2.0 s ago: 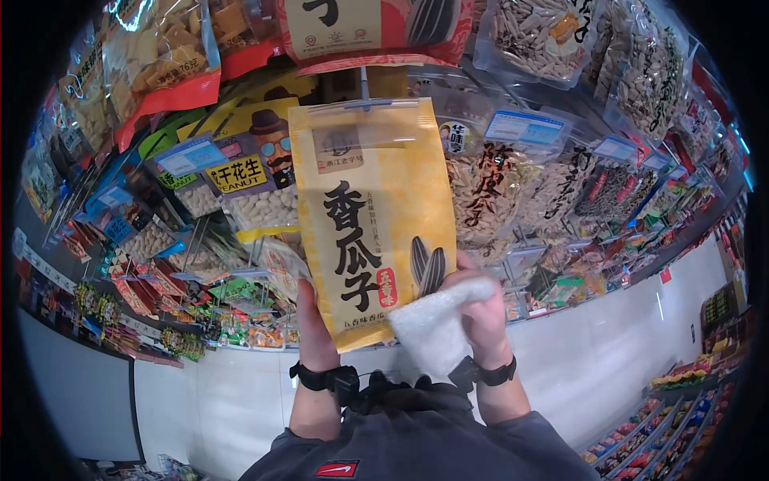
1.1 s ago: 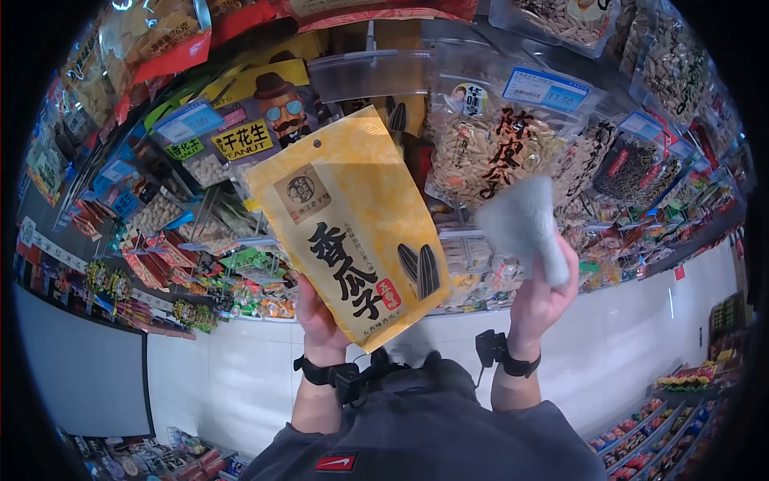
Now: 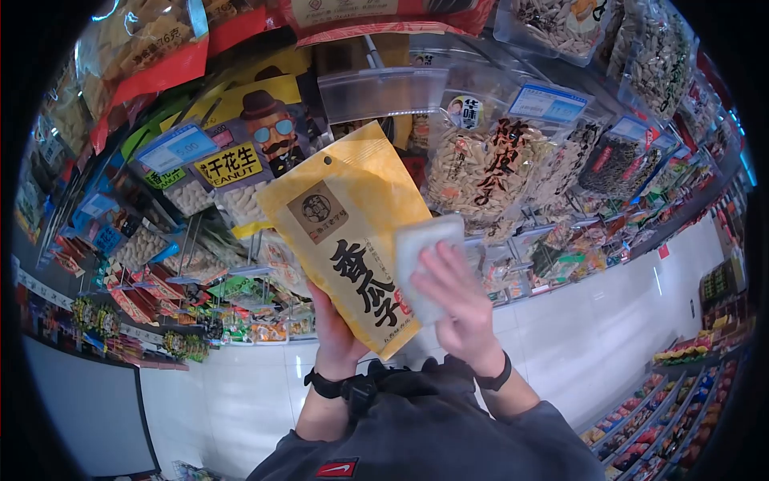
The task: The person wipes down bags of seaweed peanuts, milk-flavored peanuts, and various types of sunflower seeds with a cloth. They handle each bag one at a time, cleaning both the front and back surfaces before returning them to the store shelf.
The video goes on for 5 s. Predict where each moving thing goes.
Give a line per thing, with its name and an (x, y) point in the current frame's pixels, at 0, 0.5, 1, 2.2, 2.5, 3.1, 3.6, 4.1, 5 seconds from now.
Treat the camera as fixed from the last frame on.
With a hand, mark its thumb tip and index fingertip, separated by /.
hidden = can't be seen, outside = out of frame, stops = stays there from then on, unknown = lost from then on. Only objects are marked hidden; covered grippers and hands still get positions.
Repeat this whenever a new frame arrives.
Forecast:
yellow sunflower seed bag: (359, 236) (381, 245) (382, 271) (331, 242) (351, 281) (401, 269) (382, 254) (400, 263) (349, 244)
white cloth: (429, 265) (380, 299) (422, 240) (391, 313) (425, 279) (458, 287) (435, 310) (466, 248) (426, 288)
left hand: (298, 284)/(354, 248) (318, 288)/(367, 255) (384, 354)/(386, 303) (288, 285)/(319, 256) (332, 321)/(349, 287) (366, 305)/(368, 262) (351, 291)/(364, 265) (358, 303)/(367, 266) (294, 281)/(342, 248)
right hand: (437, 312)/(411, 289) (414, 328)/(375, 318) (428, 298)/(392, 277) (427, 342)/(389, 336) (449, 320)/(415, 289) (445, 304)/(434, 265) (461, 340)/(428, 331) (482, 300)/(454, 264) (429, 332)/(405, 310)

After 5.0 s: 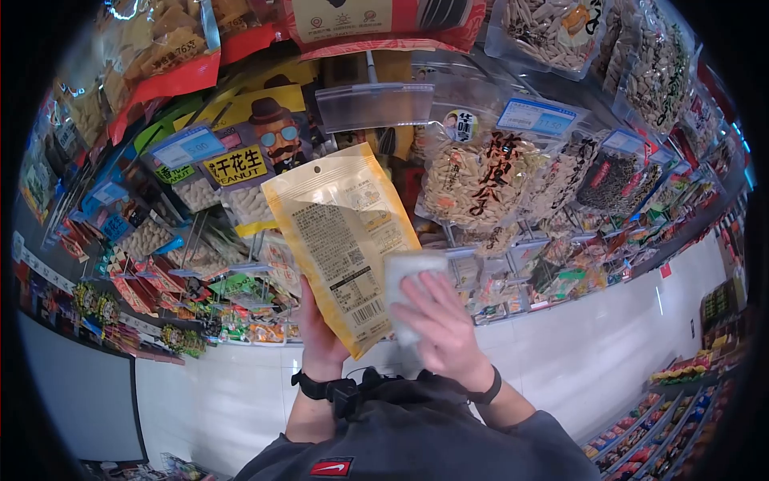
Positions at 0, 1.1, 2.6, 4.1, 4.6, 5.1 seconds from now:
yellow sunflower seed bag: (345, 247) (344, 250) (371, 276) (347, 262) (331, 259) (353, 262)
white cloth: (415, 292) (388, 324) (413, 218) (406, 283) (410, 290) (433, 289)
left hand: (291, 279)/(337, 251) (282, 280)/(321, 251) (331, 312)/(364, 289) (345, 288)/(355, 268) (339, 295)/(334, 265) (312, 293)/(332, 272)
right hand: (415, 335)/(392, 312) (399, 360)/(375, 352) (413, 277)/(376, 246) (432, 320)/(399, 301) (438, 320)/(405, 298) (463, 321)/(433, 289)

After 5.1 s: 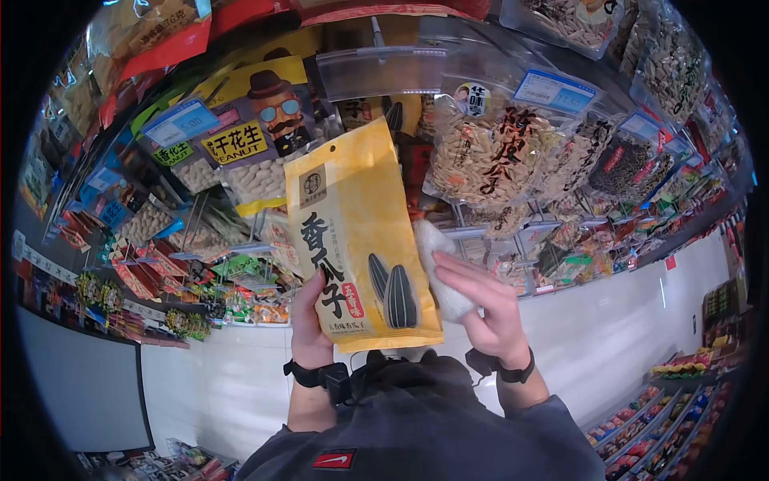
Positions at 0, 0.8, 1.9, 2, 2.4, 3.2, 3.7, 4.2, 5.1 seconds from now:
yellow sunflower seed bag: (358, 240) (352, 223) (386, 256) (390, 253) (347, 238) (367, 226) (395, 202) (384, 165) (390, 157)
white cloth: (442, 271) (387, 306) (440, 196) (388, 236) (393, 284) (493, 244) (413, 206) (412, 216) (434, 235)
clear plastic price tag holder: (380, 71) (380, 71) (380, 71) (380, 71) (380, 71) (380, 71) (381, 72) (380, 27) (381, 73)
left hand: (314, 274)/(336, 251) (284, 260)/(339, 227) (333, 275)/(383, 255) (333, 276)/(381, 254) (311, 283)/(351, 252) (340, 284)/(342, 245) (367, 249)/(363, 213) (350, 213)/(351, 185) (356, 204)/(360, 189)
right hand: (473, 305)/(442, 270) (418, 340)/(378, 333) (437, 262)/(393, 226) (424, 276)/(376, 249) (421, 314)/(381, 307) (519, 250)/(503, 229) (479, 160)/(437, 135) (502, 166)/(444, 156) (457, 217)/(443, 198)

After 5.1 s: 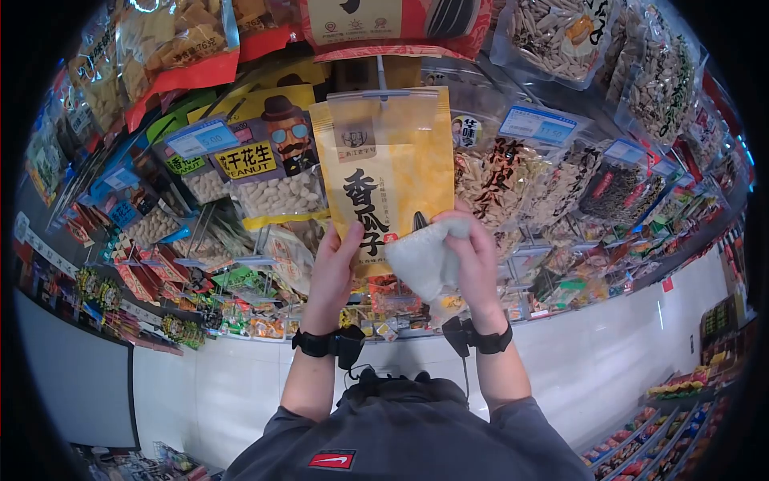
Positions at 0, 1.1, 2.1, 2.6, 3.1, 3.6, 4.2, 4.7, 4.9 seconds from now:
yellow sunflower seed bag: (388, 183) (383, 162) stops
white cloth: (425, 255) (297, 260) (291, 294) (333, 339) (262, 338) (287, 315) (257, 338) (288, 305) (259, 322)
purple and yellow peanut bag: (266, 156) (266, 156) (235, 206) (239, 275) (221, 267) (216, 271) (219, 276) (227, 278) (232, 275)
left hand: (356, 224)/(360, 211) (249, 231)/(241, 213) (214, 278)/(215, 228) (194, 312)/(234, 285) (186, 288)/(218, 264) (188, 290)/(227, 269) (186, 290)/(232, 269) (203, 296)/(237, 279) (205, 297)/(238, 282)
right hand: (447, 239)/(435, 222) (316, 249)/(304, 233) (312, 272)/(302, 258) (356, 321)/(341, 305) (279, 371)/(250, 361) (293, 358)/(264, 337) (279, 371)/(248, 358) (294, 347)/(265, 324) (283, 355)/(248, 340)

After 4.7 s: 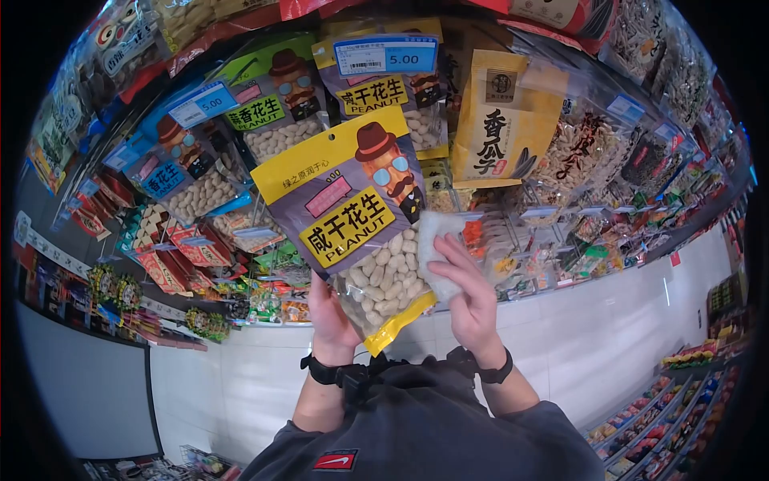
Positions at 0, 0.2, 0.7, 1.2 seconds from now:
white cloth: (442, 253) (407, 277) (405, 269) (424, 248)
purple and yellow peanut bag: (357, 231) (359, 228) (363, 238) (377, 243)
left hand: (311, 259)/(360, 234) (311, 262)/(357, 239) (307, 274)/(357, 247) (318, 273)/(366, 250)
right hand: (442, 300)/(420, 276) (433, 310)/(399, 298) (416, 312)/(394, 310) (425, 293)/(399, 276)

